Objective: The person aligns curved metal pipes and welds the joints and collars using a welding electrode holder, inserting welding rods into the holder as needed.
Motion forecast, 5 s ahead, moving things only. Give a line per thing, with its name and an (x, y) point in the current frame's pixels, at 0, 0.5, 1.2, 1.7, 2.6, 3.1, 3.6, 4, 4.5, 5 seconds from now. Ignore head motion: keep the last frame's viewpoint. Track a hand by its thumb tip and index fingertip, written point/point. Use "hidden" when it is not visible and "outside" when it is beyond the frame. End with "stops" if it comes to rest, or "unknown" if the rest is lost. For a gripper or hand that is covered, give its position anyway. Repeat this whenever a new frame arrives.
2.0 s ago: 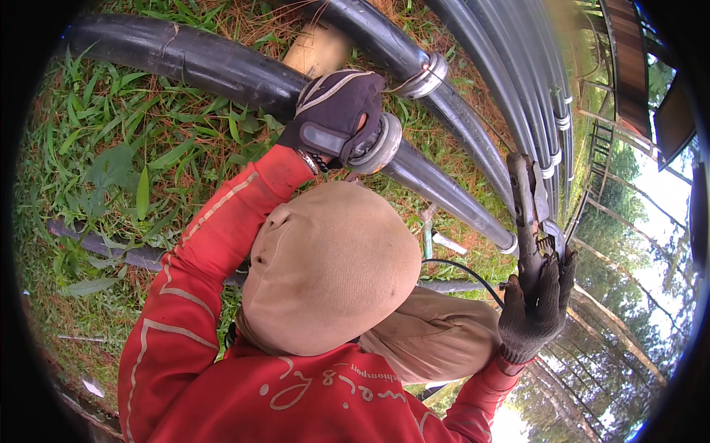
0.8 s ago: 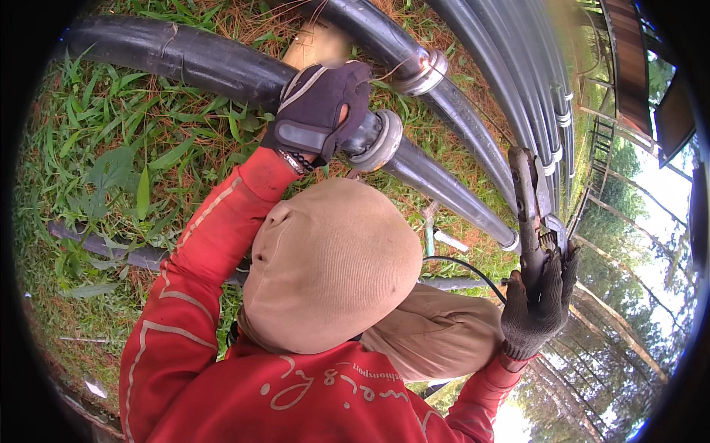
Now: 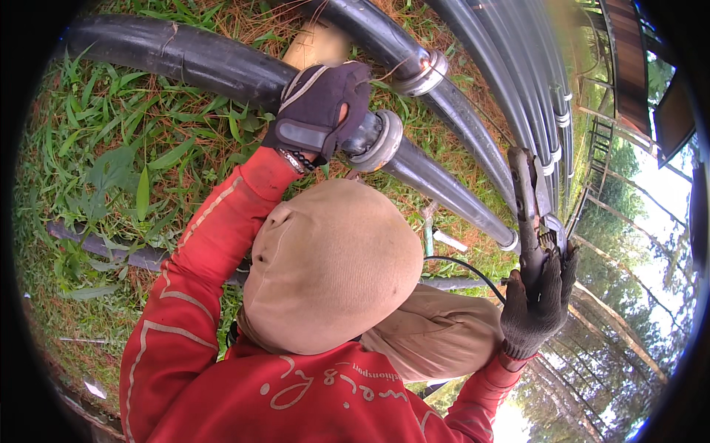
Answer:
welding electrode holder with clamped electrode: (536, 216) (535, 216) (537, 215) (536, 214) (536, 214) (536, 214) (535, 213) (549, 214) (520, 233) (504, 215)
thin metal filler rod: (386, 75) (386, 75) (384, 73) (383, 73) (384, 75) (386, 76) (387, 76) (378, 81) (371, 77) (365, 74)
left hand: (366, 89)/(367, 73) (366, 88)/(365, 72) (362, 84)/(362, 77) (361, 84)/(361, 76) (363, 87)/(363, 78) (364, 87)/(364, 80) (364, 89)/(362, 83) (352, 94)/(352, 88) (313, 99)/(318, 81) (340, 79)/(344, 64)
right hand: (522, 277)/(552, 249) (522, 277)/(553, 248) (525, 276)/(556, 248) (523, 275)/(554, 246) (522, 277)/(553, 248) (521, 277)/(553, 248) (521, 274)/(551, 246) (529, 276)/(561, 250) (526, 285)/(551, 258) (518, 270)/(534, 244)

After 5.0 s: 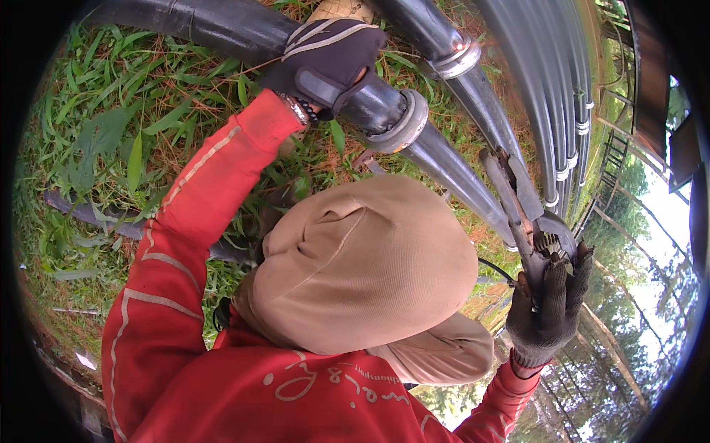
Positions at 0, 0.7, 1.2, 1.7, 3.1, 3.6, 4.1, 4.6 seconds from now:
welding electrode holder with clamped electrode: (528, 218) (525, 206) (526, 205) (524, 201) (529, 200) (539, 209) (532, 206) (531, 205)
thin metal filler rod: (393, 49) (277, 57) (278, 58) (280, 57) (389, 55) (394, 52) stops
left hand: (365, 51)/(371, 36) (370, 53)/(374, 39) (372, 56)/(374, 45) (377, 57)/(376, 47) (382, 59)/(372, 55) (383, 59)/(376, 54) (384, 56)/(377, 51) (384, 52)/(378, 50)
right hand: (534, 278)/(558, 253) (533, 264)/(554, 237) (533, 261)/(554, 234) (529, 261)/(550, 233) (531, 259)/(553, 229) (534, 265)/(562, 243) (530, 263)/(555, 239) (530, 262)/(556, 238)

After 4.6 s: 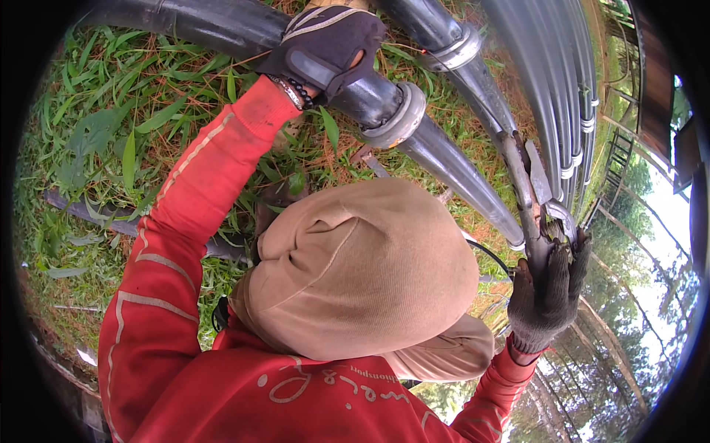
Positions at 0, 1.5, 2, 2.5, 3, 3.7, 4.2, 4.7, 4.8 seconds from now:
left hand: (378, 42)/(373, 40) (376, 49)/(374, 38) (376, 49)/(371, 45) (376, 51)/(366, 47) (379, 45)/(373, 39) (377, 50)/(369, 38) stops
right hand: (534, 264)/(562, 239) (532, 258)/(558, 233) (533, 255)/(558, 230) (532, 255)/(556, 231) (528, 255)/(554, 232) (534, 259)/(561, 239) (532, 253)/(558, 230) stops

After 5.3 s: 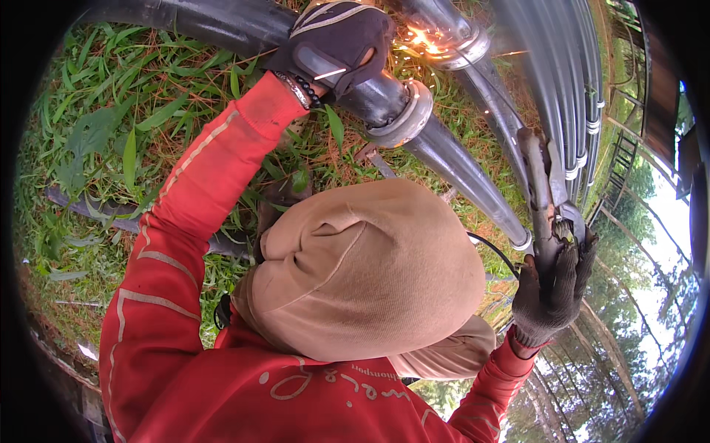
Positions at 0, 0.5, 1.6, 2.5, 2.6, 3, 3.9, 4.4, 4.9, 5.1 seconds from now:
thin metal filler rod: (396, 41) (402, 43) (409, 48) (411, 50) (407, 51) (411, 51) (408, 46) (406, 41) stops
left hand: (387, 51)/(374, 44) (387, 58)/(372, 47) (385, 49)/(385, 38) (389, 53)/(387, 42) (388, 53)/(387, 41) (388, 56)/(388, 44) (382, 45)/(385, 36) (381, 46)/(380, 35) stops

